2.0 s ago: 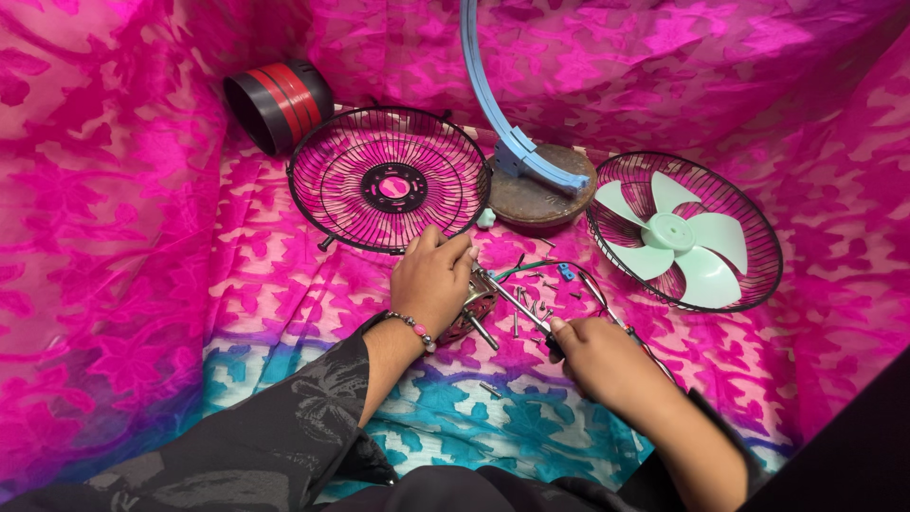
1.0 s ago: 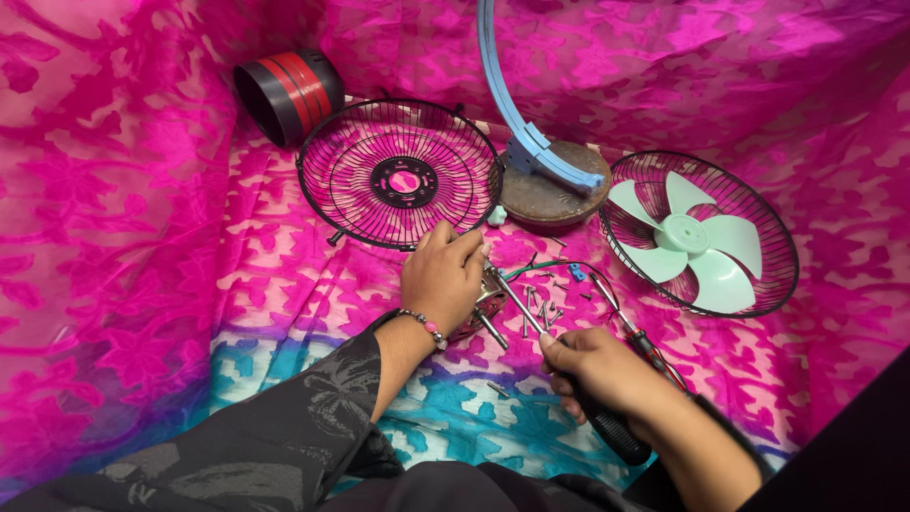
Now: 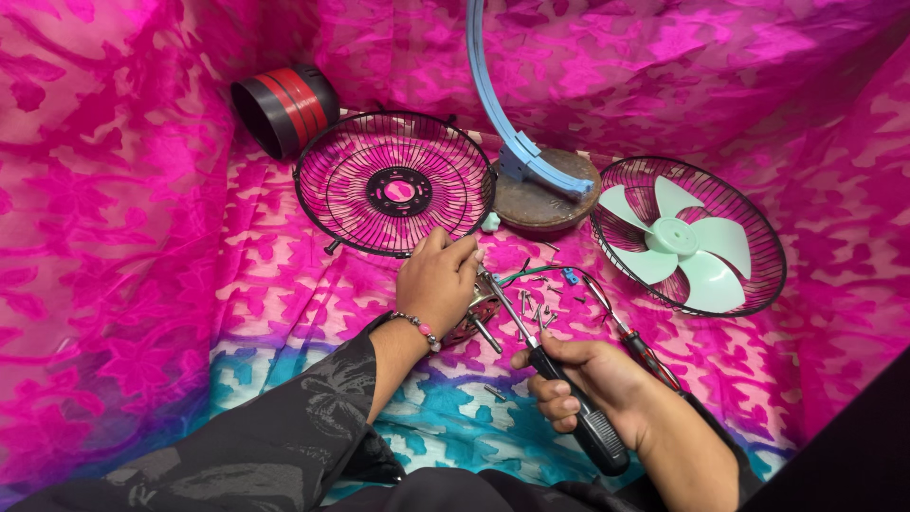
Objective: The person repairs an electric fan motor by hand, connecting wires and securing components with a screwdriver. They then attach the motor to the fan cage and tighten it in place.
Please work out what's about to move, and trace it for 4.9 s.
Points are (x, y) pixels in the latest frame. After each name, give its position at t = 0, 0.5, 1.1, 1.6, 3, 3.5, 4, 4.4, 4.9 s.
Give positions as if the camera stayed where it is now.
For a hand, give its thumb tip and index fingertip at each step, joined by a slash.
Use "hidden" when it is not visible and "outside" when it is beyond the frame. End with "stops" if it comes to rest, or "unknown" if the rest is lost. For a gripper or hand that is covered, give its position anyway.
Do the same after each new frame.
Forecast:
black-handled screwdriver: (549, 368) (598, 357) (602, 347) (595, 353) (570, 345) (559, 362) stops
right hand: (548, 336)/(527, 367) (576, 363)/(583, 353) (588, 349)/(598, 317) (581, 359)/(583, 360) (557, 350)/(582, 354) (558, 342)/(542, 367) (541, 353)/(565, 350) (534, 358)/(550, 359) (537, 359)/(553, 357)

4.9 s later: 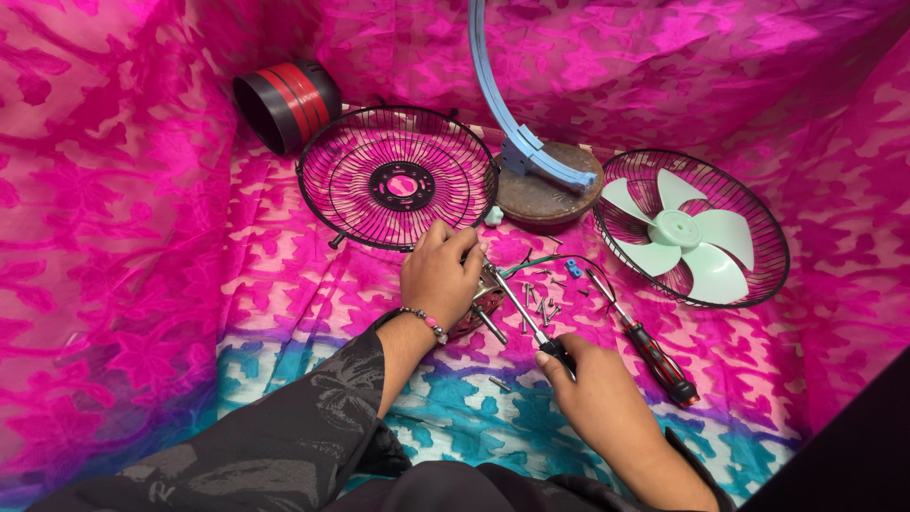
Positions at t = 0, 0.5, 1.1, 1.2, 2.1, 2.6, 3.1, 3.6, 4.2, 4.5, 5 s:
black-handled screwdriver: (559, 356) (568, 346) (555, 365) (555, 359) (555, 362) (577, 359) (606, 356) (596, 343) (583, 339) stops
metal fan motor with wires: (472, 293) (471, 295) (468, 298) (468, 298) (467, 297) (465, 293) (466, 291) (468, 294) (499, 310) (515, 304) (461, 312)
left hand: (480, 250)/(474, 248) (482, 253)/(477, 249) (479, 254)/(474, 249) (479, 253)/(475, 247) (479, 257)/(473, 255) (475, 252)/(466, 251) (513, 298)/(475, 242) (492, 313)/(477, 263) (512, 343)/(520, 286) (534, 332)/(532, 265) (478, 292)/(431, 257)
right hand: (539, 356)/(554, 353) (549, 339)/(570, 342) (559, 336)/(537, 373) (549, 332)/(542, 366) (546, 343)/(553, 367) (567, 356)/(578, 371) (591, 359)/(611, 337) (585, 339)/(593, 316) (510, 365)/(509, 346) (512, 356)/(500, 346) (484, 321)/(484, 317)

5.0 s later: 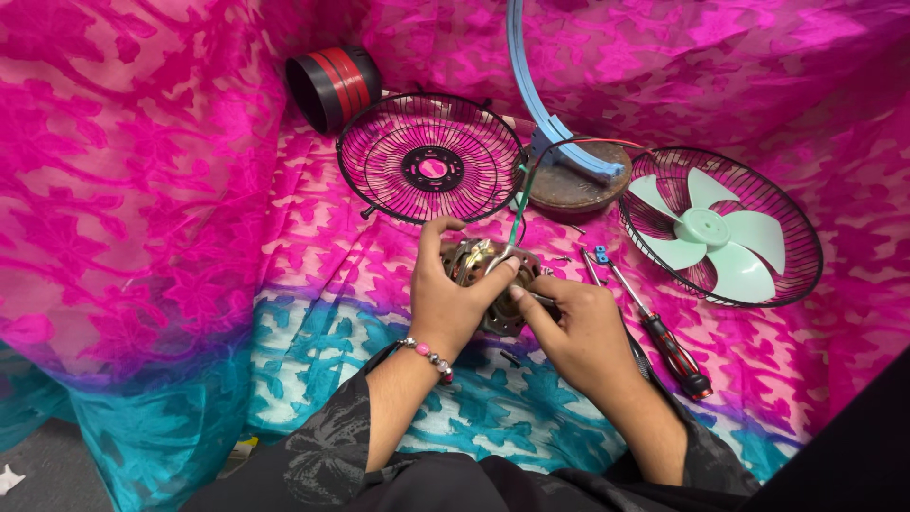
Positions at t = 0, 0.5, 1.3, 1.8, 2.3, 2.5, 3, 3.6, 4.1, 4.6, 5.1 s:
metal fan motor with wires: (492, 284) (469, 278) (462, 301) (455, 308) (448, 307) (440, 304) (415, 294) (424, 290) (450, 249) (451, 260) (446, 265)
black wire fan cage with hub ring: (432, 166) (432, 166) (432, 166) (432, 166) (432, 166) (432, 166) (408, 162) (418, 137) (447, 145) (445, 208) (445, 253)
left hand: (511, 266)/(464, 228) (475, 252)/(437, 237) (454, 269)/(439, 257) (465, 298)/(462, 276) (457, 284)/(452, 272) (445, 280)/(440, 266) (424, 274)/(419, 261) (428, 259)/(423, 247) (440, 224)/(441, 197) (433, 249)/(429, 224) (279, 240)/(345, 233)
right hand: (516, 295)/(515, 291) (486, 279)/(493, 274) (467, 275)/(493, 284) (467, 287)/(475, 283) (494, 252)/(493, 212) (470, 228)/(467, 215) (455, 203)/(479, 185) (512, 180)/(525, 172) (581, 221)/(598, 200) (567, 276)/(580, 254) (553, 310)/(564, 291)

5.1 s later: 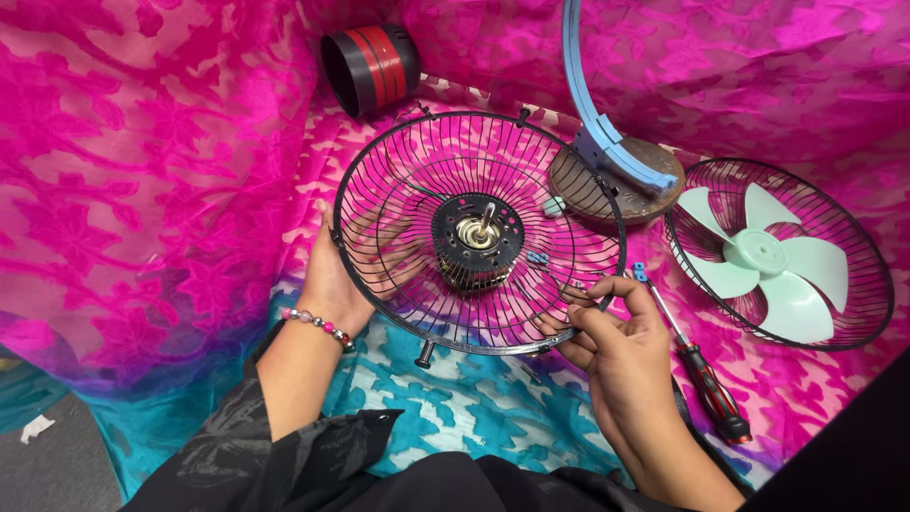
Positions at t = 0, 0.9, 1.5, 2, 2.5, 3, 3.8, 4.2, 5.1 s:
left hand: (320, 208)/(382, 210) (477, 271)/(469, 218) (475, 274)/(476, 209) (464, 280)/(461, 226) (483, 272)/(466, 208) (479, 222)/(478, 224) (490, 236)/(488, 218) (486, 236)/(452, 209) (490, 263)/(474, 232)
right hand: (580, 307)/(595, 290) (572, 320)/(587, 302) (575, 319)/(586, 300) (600, 252)/(616, 214) (570, 259)/(568, 227) (576, 260)/(571, 217) (590, 245)/(573, 202) (589, 226)/(562, 211) (590, 252)/(534, 252)

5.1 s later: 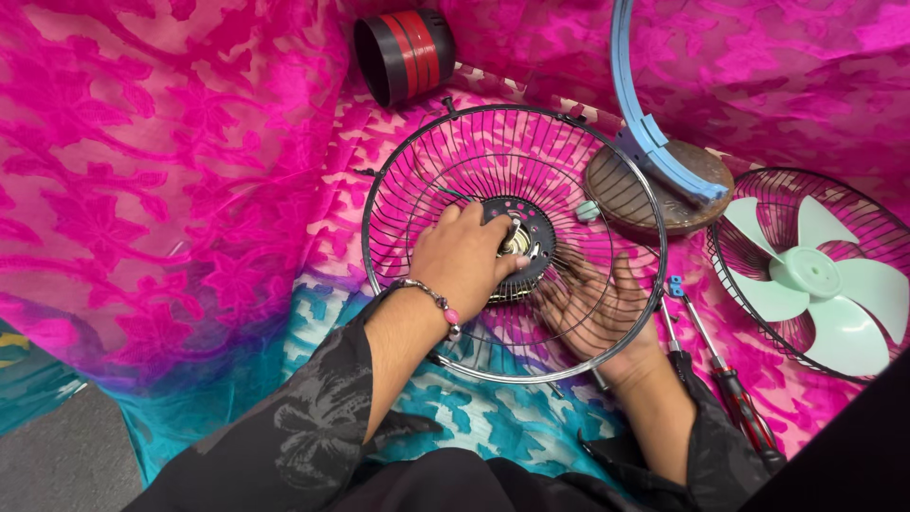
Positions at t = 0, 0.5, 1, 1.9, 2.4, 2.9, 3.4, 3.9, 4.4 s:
left hand: (519, 267)/(504, 235) (513, 269)/(477, 192) (520, 274)/(485, 195) (519, 273)/(493, 195) (519, 277)/(497, 194) (519, 280)/(497, 195) (523, 288)/(495, 193) (511, 255)/(497, 198) (510, 259)/(503, 198)
right hand: (622, 261)/(563, 257) (542, 277)/(544, 219) (531, 286)/(542, 222) (505, 291)/(528, 225) (502, 295)/(525, 229) (501, 296)/(524, 230) stops

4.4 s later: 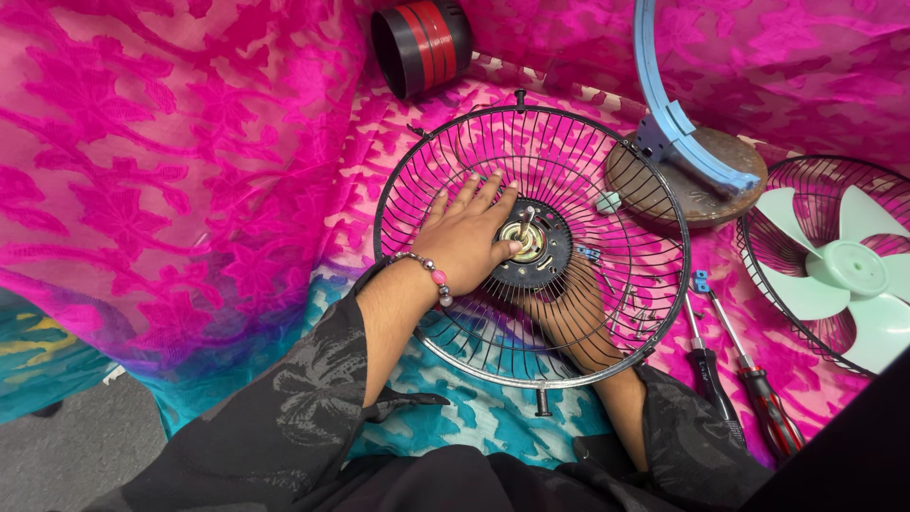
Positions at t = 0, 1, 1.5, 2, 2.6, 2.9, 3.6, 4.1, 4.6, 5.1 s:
right hand: (509, 291)/(535, 224) (506, 296)/(534, 228) (507, 296)/(535, 227) (506, 296)/(535, 228) (505, 296)/(535, 227) (506, 297)/(535, 229) (505, 298)/(536, 229) (503, 299)/(533, 227) (649, 297)/(658, 278) (645, 319)/(653, 307)

